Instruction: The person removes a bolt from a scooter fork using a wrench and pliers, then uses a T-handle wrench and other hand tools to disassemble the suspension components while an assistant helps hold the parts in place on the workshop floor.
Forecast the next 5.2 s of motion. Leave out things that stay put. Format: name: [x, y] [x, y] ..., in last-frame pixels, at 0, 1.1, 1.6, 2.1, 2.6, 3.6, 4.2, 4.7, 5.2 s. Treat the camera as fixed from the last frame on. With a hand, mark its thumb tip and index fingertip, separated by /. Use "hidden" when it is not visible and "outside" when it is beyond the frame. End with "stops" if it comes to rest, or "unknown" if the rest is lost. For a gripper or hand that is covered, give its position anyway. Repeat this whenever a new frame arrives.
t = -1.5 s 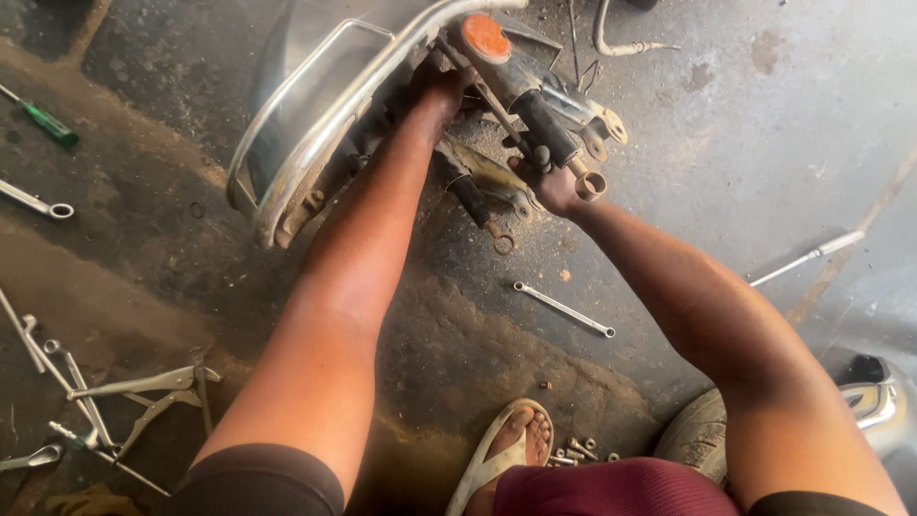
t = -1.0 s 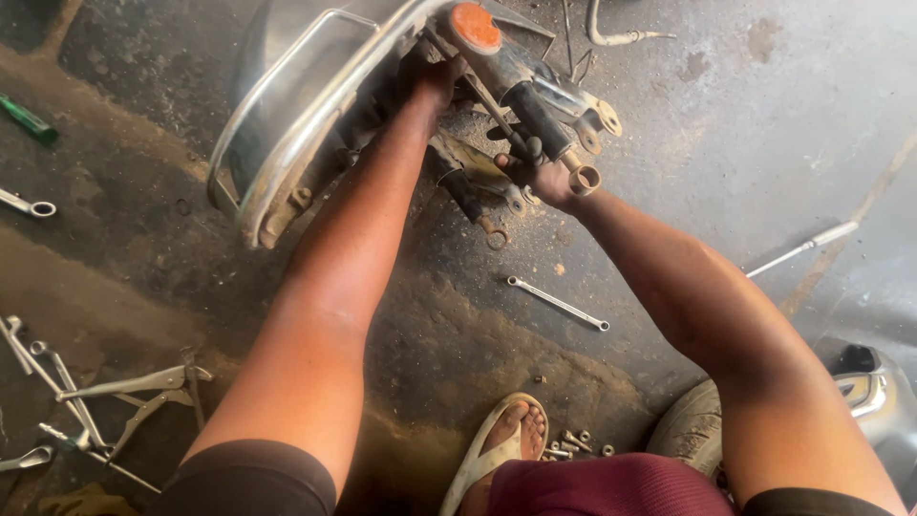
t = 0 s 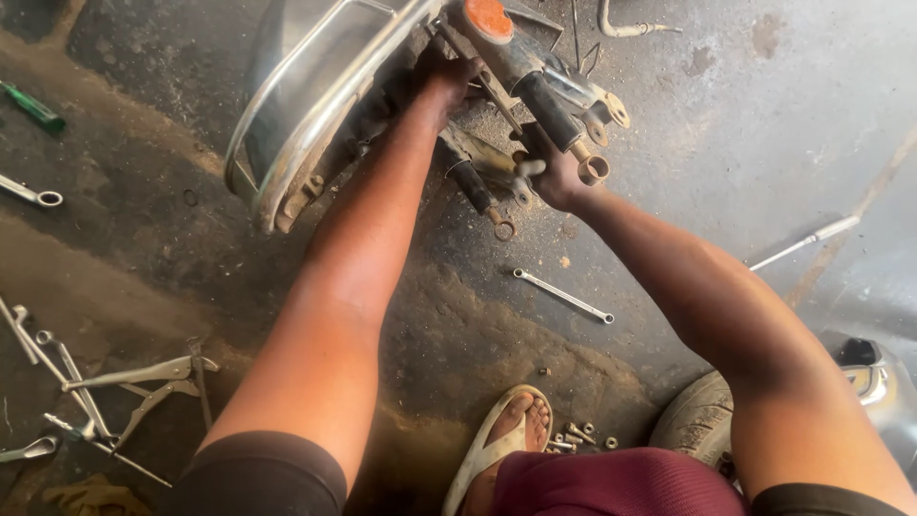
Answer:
left hand: [476, 64]/[446, 39] [470, 58]/[457, 39] [479, 58]/[450, 37] [471, 55]/[446, 26] [473, 54]/[458, 44] [483, 58]/[461, 37] [476, 60]/[466, 45] [480, 64]/[454, 42] [478, 56]/[464, 39]

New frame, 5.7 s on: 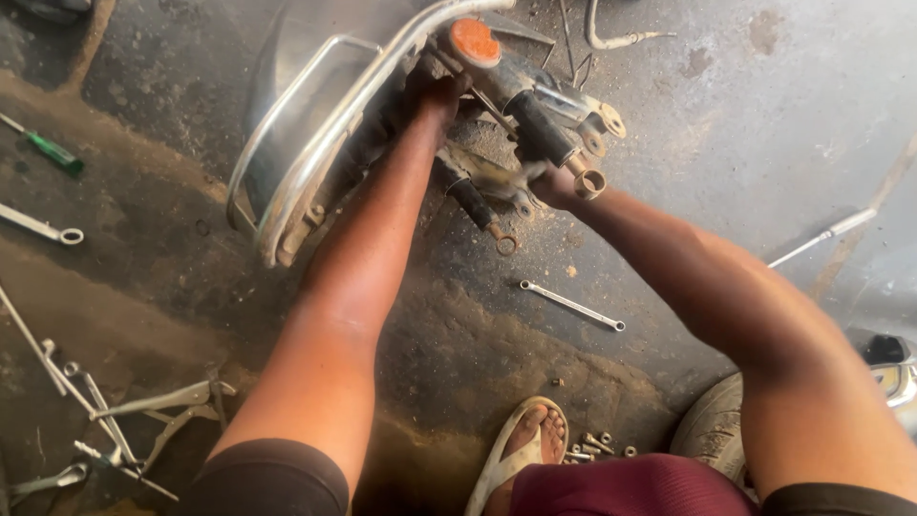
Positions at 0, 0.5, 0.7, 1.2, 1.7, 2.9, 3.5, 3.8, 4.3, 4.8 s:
metal T-handle socket wrench: [503, 125] [501, 122] [508, 123] [499, 131] [505, 128] [499, 126] [497, 114] [492, 112] [474, 135] [487, 114]
left hand: [465, 77]/[445, 60] [477, 76]/[451, 64] [470, 74]/[439, 56] [464, 77]/[439, 55] [467, 79]/[445, 56] [469, 78]/[440, 47] [468, 71]/[436, 37] [459, 61]/[433, 27] [448, 84]/[435, 52] [462, 73]/[422, 40]
right hand: [543, 126]/[530, 124] [528, 155]/[532, 140] [522, 152]/[522, 139] [517, 154]/[517, 137] [527, 159]/[521, 137] [530, 160]/[519, 136] [518, 161]/[513, 144] [499, 162]/[501, 145] [491, 173]/[493, 141] [509, 160]/[514, 130]

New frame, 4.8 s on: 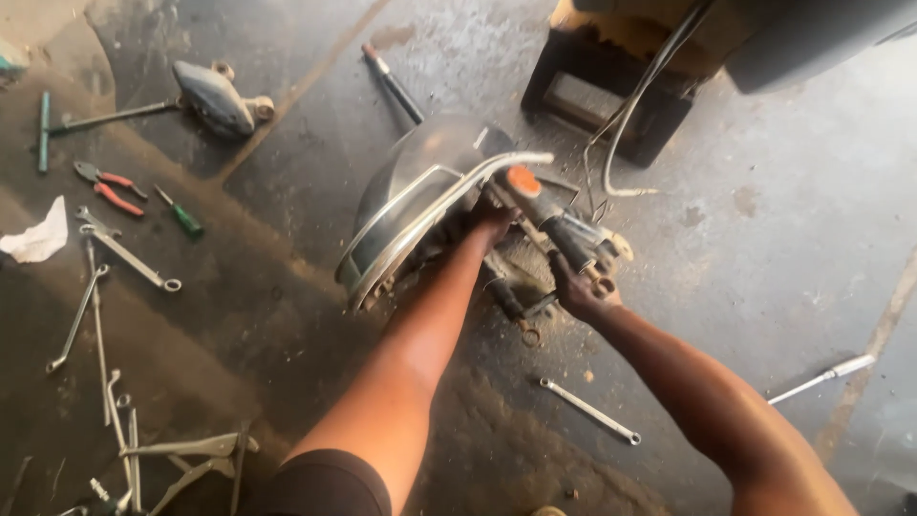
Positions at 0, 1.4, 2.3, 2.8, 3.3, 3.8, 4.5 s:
right hand: [553, 276]/[557, 254] [579, 276]/[574, 249] [555, 268]/[546, 252] [558, 265]/[549, 265] [561, 261]/[554, 255] [555, 269]/[557, 248] [567, 254]/[555, 251]

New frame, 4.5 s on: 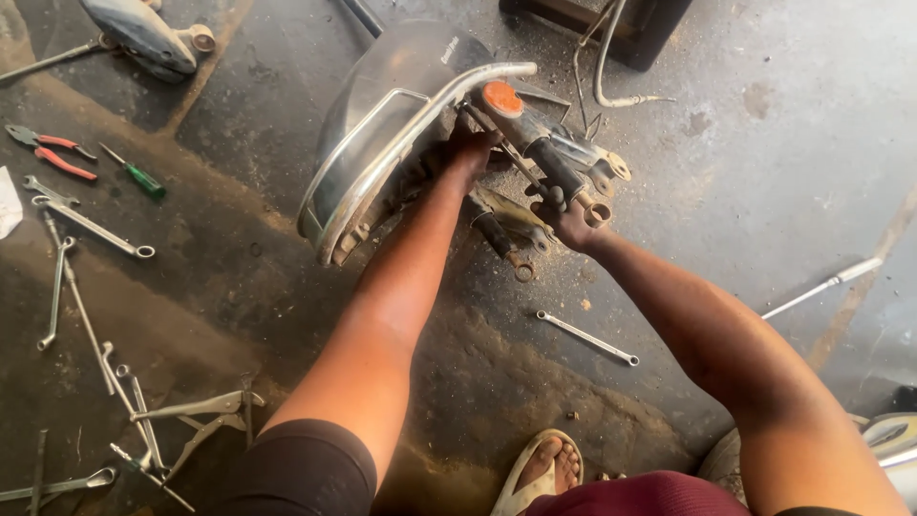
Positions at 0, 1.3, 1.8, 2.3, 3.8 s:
right hand: [549, 188]/[537, 185] [530, 202]/[532, 183] [545, 199]/[539, 178] [533, 197]/[535, 182] [534, 205]/[538, 188]

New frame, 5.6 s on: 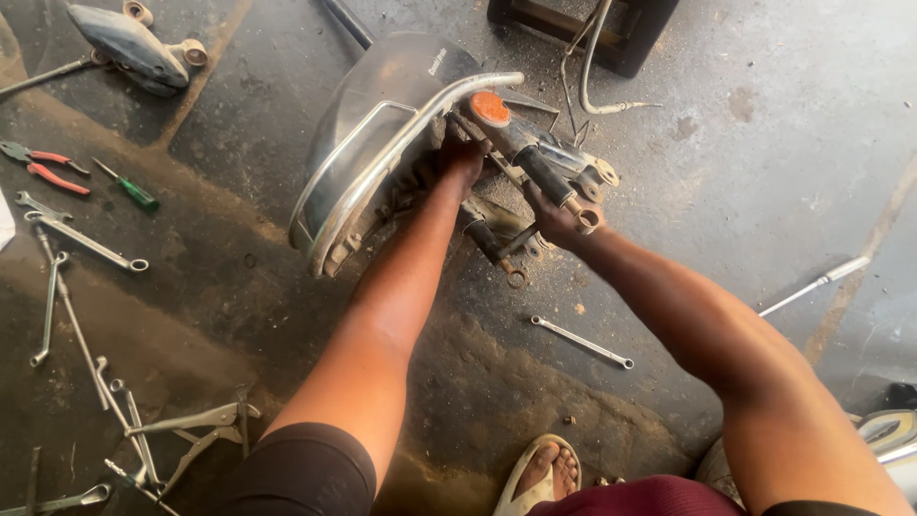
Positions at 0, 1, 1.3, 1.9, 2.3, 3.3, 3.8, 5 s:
right hand: [555, 194]/[541, 181] [532, 207]/[536, 189] [525, 203]/[531, 189] [549, 202]/[542, 190] [526, 209]/[534, 195] [536, 208]/[531, 187] [535, 209]/[533, 194] [547, 202]/[534, 192]

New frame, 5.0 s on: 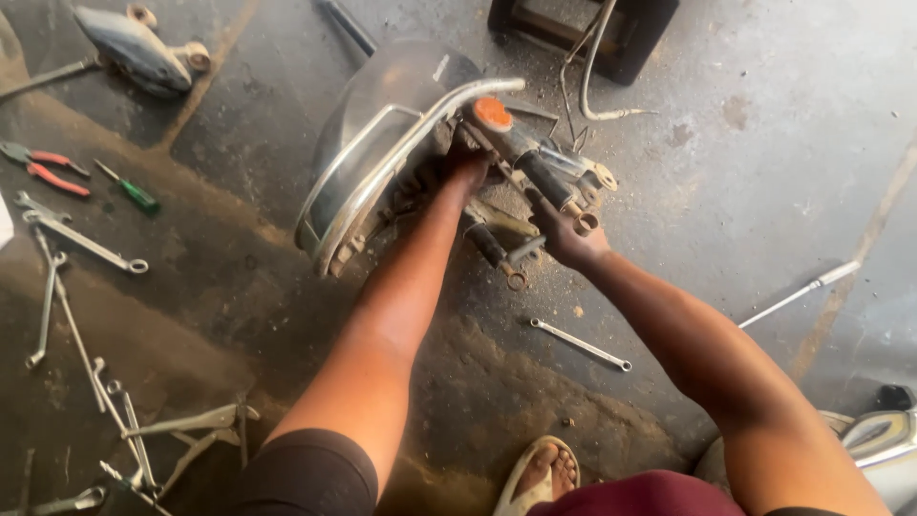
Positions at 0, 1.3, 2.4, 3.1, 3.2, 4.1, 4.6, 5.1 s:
right hand: [544, 200]/[531, 190] [537, 209]/[535, 189] [536, 201]/[536, 189] [525, 238]/[516, 189] [526, 239]/[514, 191] [530, 207]/[526, 192] stops

